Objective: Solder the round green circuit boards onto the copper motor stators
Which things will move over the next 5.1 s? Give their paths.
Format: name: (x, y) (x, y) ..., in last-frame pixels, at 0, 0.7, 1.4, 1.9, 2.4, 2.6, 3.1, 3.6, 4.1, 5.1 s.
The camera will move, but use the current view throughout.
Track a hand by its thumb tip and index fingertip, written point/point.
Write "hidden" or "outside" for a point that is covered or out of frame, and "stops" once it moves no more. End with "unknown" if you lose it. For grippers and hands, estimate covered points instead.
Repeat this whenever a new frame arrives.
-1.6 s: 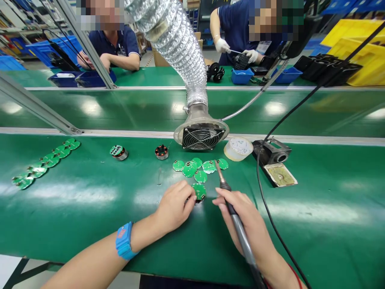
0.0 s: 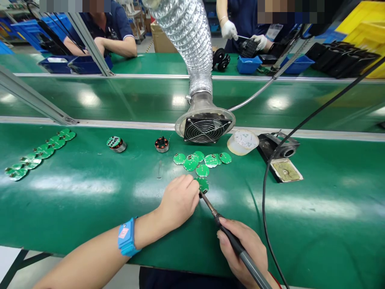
soldering iron: (238, 247) (261, 229) (235, 186) (217, 198) (224, 195) (224, 198) (221, 198) (219, 196) (212, 200) (220, 202)
left hand: (195, 187)/(194, 195) (194, 186)/(194, 194) (194, 184)/(196, 179) (193, 183)/(189, 183) (191, 182)/(193, 185) (191, 185)/(196, 191) (196, 197)/(202, 188) (198, 201)/(203, 175) (196, 200)/(200, 181) (203, 198)/(208, 180)
right hand: (222, 228)/(214, 220) (242, 214)/(238, 202) (220, 182)/(216, 171) (202, 194)/(203, 178) (212, 187)/(210, 178) (208, 187)/(207, 178) (200, 199)/(200, 178) (204, 195)/(197, 179) (205, 195)/(190, 183) (216, 199)/(202, 181)

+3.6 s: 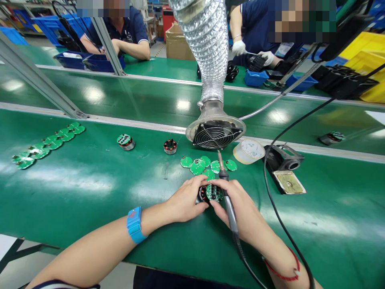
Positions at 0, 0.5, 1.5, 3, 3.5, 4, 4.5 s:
soldering iron: (228, 202) (221, 206) (228, 208) (229, 205) (231, 205) (231, 206) (227, 212)
round green circuit board: (214, 192) (209, 195) (220, 197) (219, 200) (221, 199) (222, 208) (218, 201)
copper motor stator: (203, 194) (203, 196) (209, 204) hidden hidden hidden (210, 204)
left hand: (204, 205)/(211, 180) (203, 205)/(207, 185) (210, 203)/(216, 186) (207, 193)/(204, 200) (211, 195)/(202, 199) (209, 196)/(206, 196) (204, 207)/(209, 202)
right hand: (213, 200)/(207, 183) (213, 200)/(200, 187) (223, 205)/(212, 186) (214, 201)/(215, 184) (217, 197)/(217, 188) (217, 200)/(216, 186) (212, 213)/(209, 194)

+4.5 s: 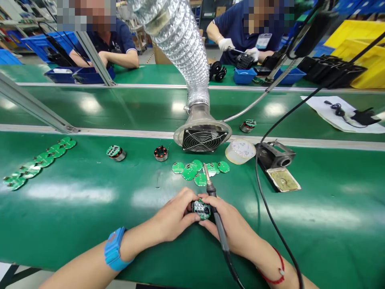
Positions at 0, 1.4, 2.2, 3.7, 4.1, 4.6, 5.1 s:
soldering iron: (217, 217) (217, 208) (248, 203) (210, 196) (212, 197) (210, 204) (215, 198)
round green circuit board: (202, 209) (203, 204) (153, 155) (115, 149) stops
copper motor stator: (198, 211) hidden (155, 159) (119, 154) stops
copper motor stator: (161, 153) (161, 153) (161, 153) (174, 189) (177, 189) (179, 192) (190, 193)
round green circuit board: (200, 180) (200, 180) (200, 180) (200, 180) (200, 180) (201, 191) (205, 191)
left hand: (194, 213)/(199, 208) (198, 210)/(201, 206) (157, 163)/(154, 151) (173, 193)/(181, 185) (172, 199)/(183, 186) (176, 203)/(187, 186) (187, 207)/(196, 188)
right hand: (203, 219)/(199, 200) (203, 210)/(202, 202) (228, 193)/(230, 179) (208, 195)/(201, 183) (209, 195)/(203, 183) (207, 199)/(197, 190) (210, 199)/(203, 187)

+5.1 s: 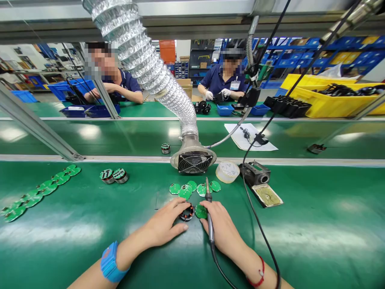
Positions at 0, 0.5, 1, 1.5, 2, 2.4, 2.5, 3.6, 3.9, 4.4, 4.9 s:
soldering iron: (210, 217) (211, 220) (210, 221) (207, 221) (213, 218) (209, 221) (208, 221) (207, 225) (208, 224) (216, 225) (242, 229)
copper motor stator: (186, 212) (192, 215) (193, 216) (194, 218) (196, 220) (193, 218) (193, 218) (194, 226) (195, 226) hidden hidden
round green circuit board: (201, 211) (200, 213) (200, 214) (196, 214) (199, 210) (197, 215) (197, 214) (194, 213) (194, 216) stops
left hand: (184, 226)/(192, 207) (189, 227)/(195, 203) (193, 245)/(190, 220) (189, 221)/(192, 225) (189, 218)/(192, 223) (190, 218)/(192, 225) (190, 218)/(192, 225) (193, 218)/(194, 223) (191, 221)/(192, 224) (189, 214)/(189, 219) (186, 216)/(188, 219)
right hand: (206, 218)/(198, 205) (208, 222)/(198, 207) (208, 222)/(194, 205) (204, 222)/(190, 203) (203, 218)/(197, 200) (200, 223)/(193, 203) (201, 223)/(193, 204) (199, 218)/(192, 211) (200, 215)/(194, 211) (205, 216)/(197, 207) (222, 222)/(215, 216)

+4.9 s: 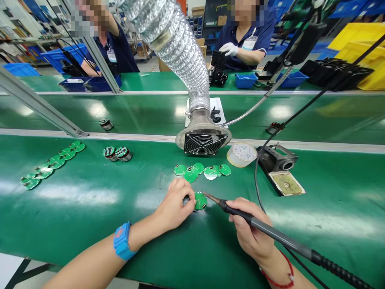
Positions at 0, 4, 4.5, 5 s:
round green circuit board: (200, 201) (203, 193) (203, 193) (197, 195)
left hand: (191, 199)/(192, 202) (205, 205)/(198, 203) (205, 208)/(200, 204) (194, 202)/(194, 203)

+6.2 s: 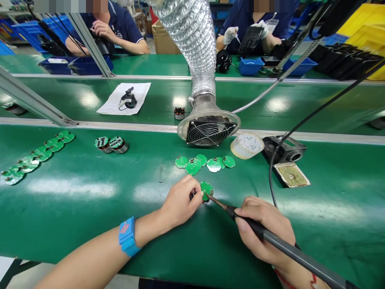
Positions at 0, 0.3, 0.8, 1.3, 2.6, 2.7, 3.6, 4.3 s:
soldering iron: (265, 233) (265, 234) (260, 223) (264, 211) (219, 204) (219, 203) (259, 221) (260, 253)
left hand: (198, 191)/(197, 197) (198, 191)/(197, 197) (198, 191)/(197, 197) (168, 132)/(168, 127) (193, 194)/(192, 200) (198, 192)/(198, 199) (202, 194)/(202, 201) (202, 194)/(202, 202)
right hand: (237, 213)/(234, 217) (237, 213)/(234, 217) (234, 207)/(230, 196) (242, 197)/(233, 181) (208, 200)/(201, 182) (208, 200)/(201, 182) (234, 197)/(225, 182) (240, 234)/(236, 227)

